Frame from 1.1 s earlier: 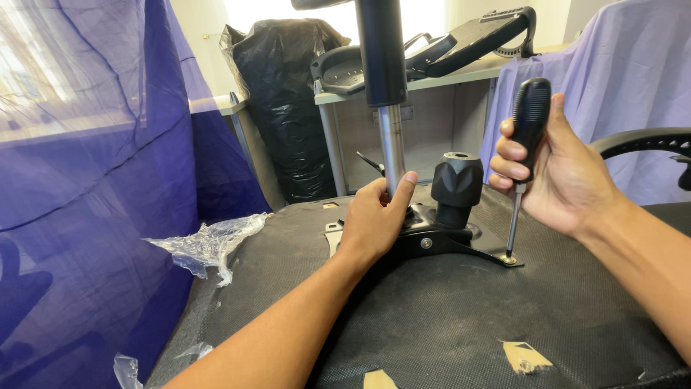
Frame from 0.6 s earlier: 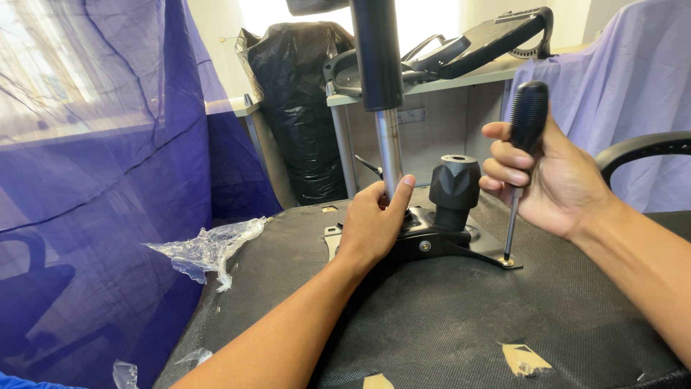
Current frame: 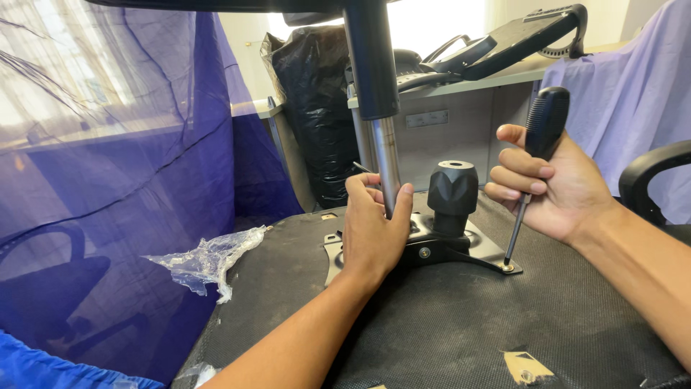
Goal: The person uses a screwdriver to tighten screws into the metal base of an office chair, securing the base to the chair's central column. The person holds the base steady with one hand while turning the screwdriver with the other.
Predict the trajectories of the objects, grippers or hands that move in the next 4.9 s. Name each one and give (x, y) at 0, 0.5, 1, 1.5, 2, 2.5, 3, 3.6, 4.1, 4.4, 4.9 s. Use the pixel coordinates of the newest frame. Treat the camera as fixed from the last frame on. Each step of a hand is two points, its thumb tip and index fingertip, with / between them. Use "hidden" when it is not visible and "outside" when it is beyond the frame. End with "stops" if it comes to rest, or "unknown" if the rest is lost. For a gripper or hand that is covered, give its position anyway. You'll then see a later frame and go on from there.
black-handled screwdriver: (537, 158) (541, 156) (545, 155) (526, 154) (508, 156) (523, 153) (526, 156) (525, 159) (514, 167) (420, 247) (449, 276)
left hand: (410, 189)/(378, 182) (409, 189)/(401, 197) (407, 189)/(399, 198) (410, 190)/(401, 196) (410, 191)/(401, 196) (409, 190)/(400, 197) (410, 191)/(401, 200) (398, 178)/(395, 203) (349, 170)/(396, 187) (362, 174)/(381, 196) (380, 207)/(357, 198)
right hand: (541, 100)/(510, 137) (559, 93)/(508, 133) (554, 96)/(528, 140) (556, 86)/(501, 132) (535, 100)/(485, 146) (530, 96)/(508, 140) (533, 99)/(503, 143) (517, 114)/(493, 150) (500, 118)/(476, 173) (410, 275)/(428, 247) (438, 197)/(440, 173)

